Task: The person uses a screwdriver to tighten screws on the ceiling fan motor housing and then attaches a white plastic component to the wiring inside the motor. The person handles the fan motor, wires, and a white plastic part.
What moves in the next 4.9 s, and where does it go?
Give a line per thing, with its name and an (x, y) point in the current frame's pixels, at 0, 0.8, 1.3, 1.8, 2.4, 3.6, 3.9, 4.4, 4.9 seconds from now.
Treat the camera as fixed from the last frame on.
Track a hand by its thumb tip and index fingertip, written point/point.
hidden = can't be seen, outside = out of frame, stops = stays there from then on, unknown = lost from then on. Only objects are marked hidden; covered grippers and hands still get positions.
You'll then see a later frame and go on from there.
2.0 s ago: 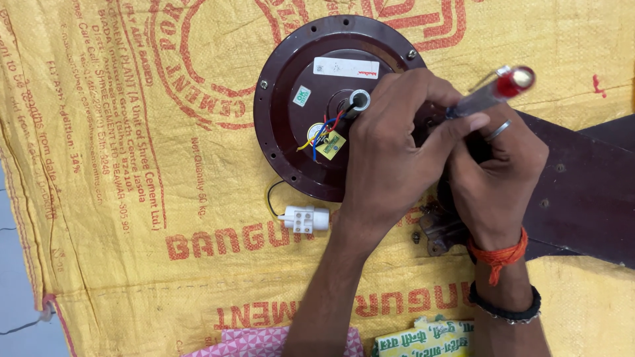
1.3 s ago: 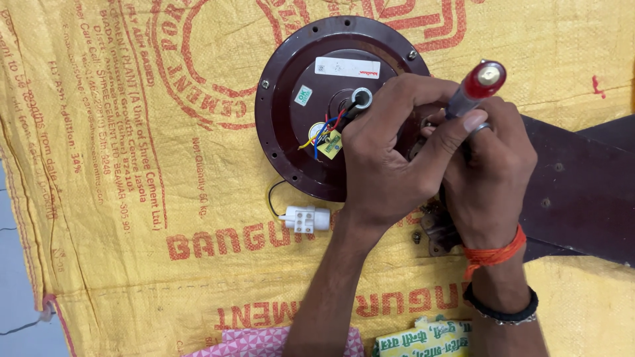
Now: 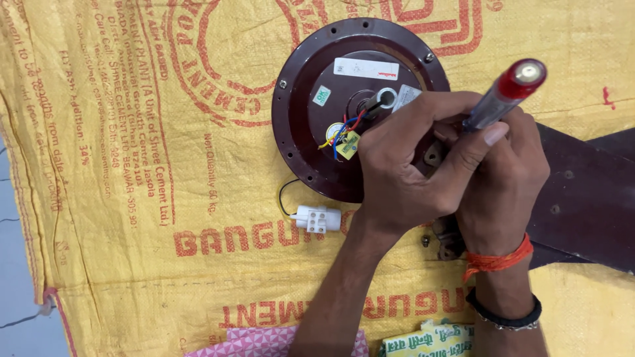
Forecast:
clear screwdriver with red cap: (494, 103) (498, 103) (489, 102) (465, 90) (454, 99) (219, 67) (177, 84) (197, 76) (205, 68)
white capacitor with terminal block: (317, 220) (317, 220) (317, 220) (317, 220) (317, 220) (317, 220) (317, 220) (317, 220) (339, 238)
dark maroon fan blade: (583, 196) (590, 199) (587, 199) (585, 184) (616, 196) (543, 226) stops
left hand: (500, 129)/(479, 108) (502, 129)/(480, 109) (494, 130)/(476, 106) (482, 125)/(468, 107) (475, 127)/(459, 115) (238, 71)/(257, 77) (187, 85)/(217, 77) (194, 82)/(218, 49) (208, 81)/(237, 53)
right hand: (457, 126)/(468, 125) (451, 129)/(459, 126) (462, 126)/(477, 126) (441, 211)/(442, 183) (467, 183)/(480, 129) (435, 179)/(466, 104) (466, 142)/(487, 110) (388, 190)/(386, 181) (353, 241)/(343, 223)

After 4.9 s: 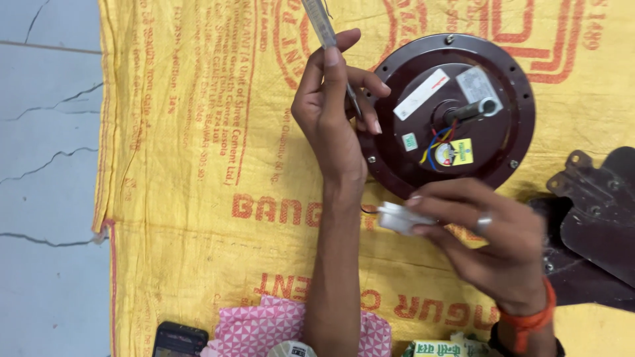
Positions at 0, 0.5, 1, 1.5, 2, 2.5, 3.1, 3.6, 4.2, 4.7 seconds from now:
clear screwdriver with red cap: (329, 42) (348, 44) (367, 52) (376, 36) (422, 43) (391, 42) (393, 38) stops
maroon fan motor housing: (446, 117) (446, 117) (450, 126) (464, 119) (452, 117) stops
white capacitor with terminal block: (405, 218) (598, 129) (627, 122) (611, 128) (492, 135) stops
left hand: (331, 52)/(357, 36) (363, 58)/(373, 52) (368, 60)/(387, 67) (389, 47)/(397, 44) (425, 65)/(439, 53) (397, 63)/(413, 47) stops
right hand: (416, 225)/(415, 204) (614, 161)/outside (628, 152)/(633, 151) (624, 154)/outside (497, 156)/(523, 136) (493, 158)/(532, 121) (434, 259)/(427, 233) (419, 251)/(405, 217) (438, 239)/(413, 217) (424, 236)/(409, 219)

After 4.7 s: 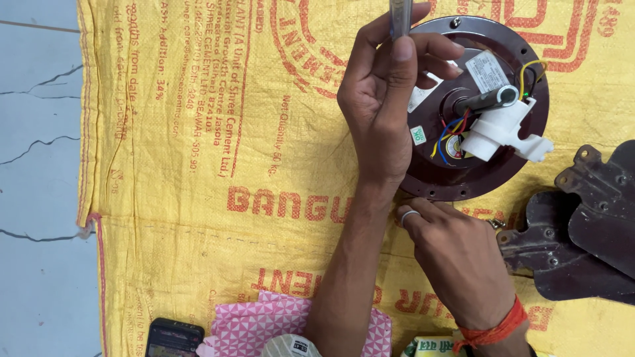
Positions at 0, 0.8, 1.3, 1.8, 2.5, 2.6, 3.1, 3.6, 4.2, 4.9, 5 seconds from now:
clear screwdriver with red cap: (401, 20) (402, 18) (405, 19) (406, 18) (473, 37) (488, 37) (483, 35) (454, 36) (448, 59) (450, 51) (451, 47)
white capacitor with terminal block: (499, 130) (499, 130) (499, 130) (499, 130) (499, 130) (499, 130) (500, 135) (535, 131) (606, 135) (630, 101) (632, 112)
small metal screw: hidden (414, 201) (412, 201) (471, 183) (602, 142) (589, 138) (532, 131) hidden hidden hidden hidden
left hand: (404, 46)/(420, 35) (405, 46)/(423, 34) (408, 49)/(423, 38) (411, 50)/(427, 36) (471, 59)/(475, 49) (481, 62)/(481, 51) (474, 60)/(475, 52) (468, 73)/(505, 63) (503, 115)/(499, 93) (510, 117)/(488, 107) (510, 118)/(488, 108)
right hand: (422, 232)/(407, 214) (460, 253)/(448, 227) (431, 235)/(422, 212) (426, 235)/(424, 231) (596, 152)/(595, 153) (586, 147)/(584, 148) (503, 157)/(540, 129) (549, 147)/(594, 126) (601, 151)/(631, 135) (600, 130)/(590, 108) (592, 133)/(586, 107)

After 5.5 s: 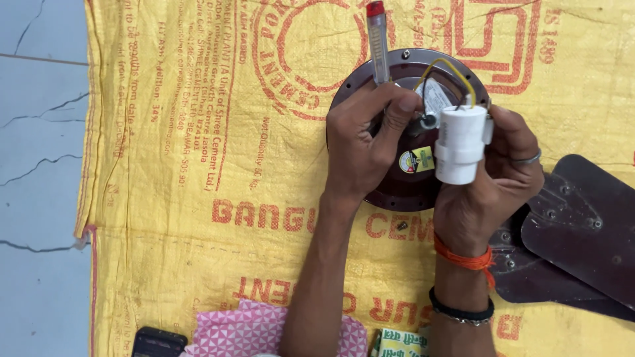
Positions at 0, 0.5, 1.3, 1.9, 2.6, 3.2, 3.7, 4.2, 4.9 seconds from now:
clear screwdriver with red cap: (380, 63) (380, 64) (383, 70) (372, 76) (384, 71) (355, 60) (385, 73) (379, 87) (389, 109)
white capacitor with terminal block: (461, 145) (466, 133) (463, 117) (431, 122) (431, 122) (401, 97) (421, 118) (412, 117) (424, 137)
small metal screw: hidden hidden hidden hidden (460, 122) (470, 126) (447, 143) (438, 135) hidden
left hand: (413, 96)/(415, 106) (413, 97)/(417, 106) (441, 141)/(427, 102) (449, 152)/(421, 105) (434, 146)/(420, 115) (397, 124)/(389, 82) (418, 147)/(417, 84) (402, 129)/(405, 111) (418, 152)/(411, 133)
right hand: (472, 134)/(495, 112) (469, 130)/(492, 110) (460, 131)/(479, 120) (433, 138)/(460, 132) (436, 133)/(461, 135) (481, 134)/(489, 133) (448, 139)/(465, 138) (438, 136)/(456, 134) (452, 138)/(491, 107)

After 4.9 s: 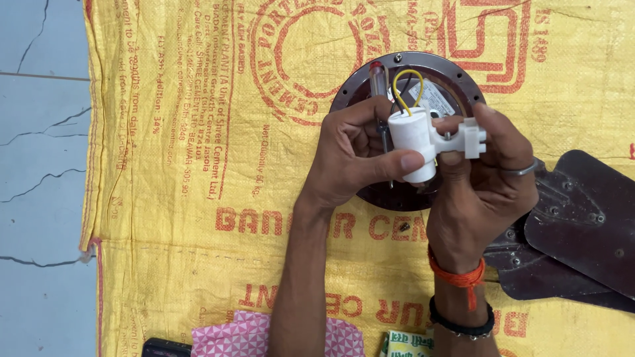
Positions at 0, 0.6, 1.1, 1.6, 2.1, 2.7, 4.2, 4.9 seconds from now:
clear screwdriver with red cap: (382, 117) (318, 95) (363, 87) (358, 87) (365, 85) (360, 81) (351, 87) (353, 87)
white capacitor with terminal block: (417, 145) (423, 185) (419, 149) (417, 150) (420, 151) (416, 151) (429, 150) (428, 150)
left hand: (413, 160)/(405, 140) (347, 98)/(367, 108) (437, 124)/(428, 114) (437, 123)/(425, 115) (443, 124)/(431, 114) (438, 126)/(432, 113) (436, 126)/(426, 113) (434, 122)/(428, 115)
right hand: (447, 144)/(484, 112) (441, 171)/(438, 137) (436, 145)/(445, 117) (428, 143)/(441, 115) (430, 141)/(441, 114) (427, 142)/(440, 119) (443, 124)/(453, 131) (443, 125)/(448, 132)

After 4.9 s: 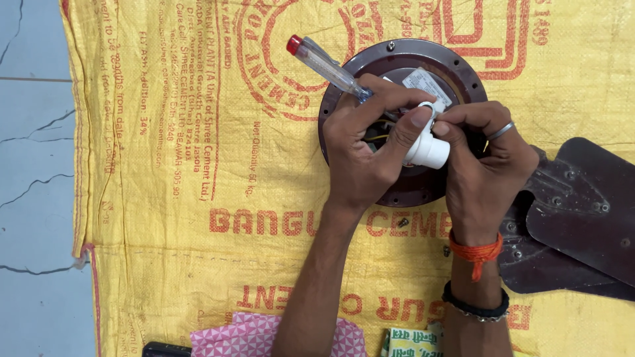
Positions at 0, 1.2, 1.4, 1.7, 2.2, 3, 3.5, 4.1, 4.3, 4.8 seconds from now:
clear screwdriver with red cap: (344, 81) (347, 84) (346, 83) (307, 98) (466, 154) (533, 125) (527, 126) (526, 126) (524, 124) (522, 123)
left hand: (429, 116)/(424, 108) (431, 116)/(427, 108) (424, 112)/(426, 108) (368, 106)/(385, 114) (488, 207)/(431, 173) (424, 120)/(447, 95) (425, 116)/(438, 108) (428, 121)/(434, 109) (428, 117)/(435, 110) (431, 116)/(430, 114)
right hand: (439, 118)/(445, 125) (440, 123)/(442, 133) (441, 123)/(444, 132) (463, 113)/(459, 117) (489, 189)/(544, 107) (564, 131)/(611, 110) (557, 134)/(608, 108) (557, 135)/(609, 107) (553, 132)/(606, 106) (550, 125)/(587, 111)

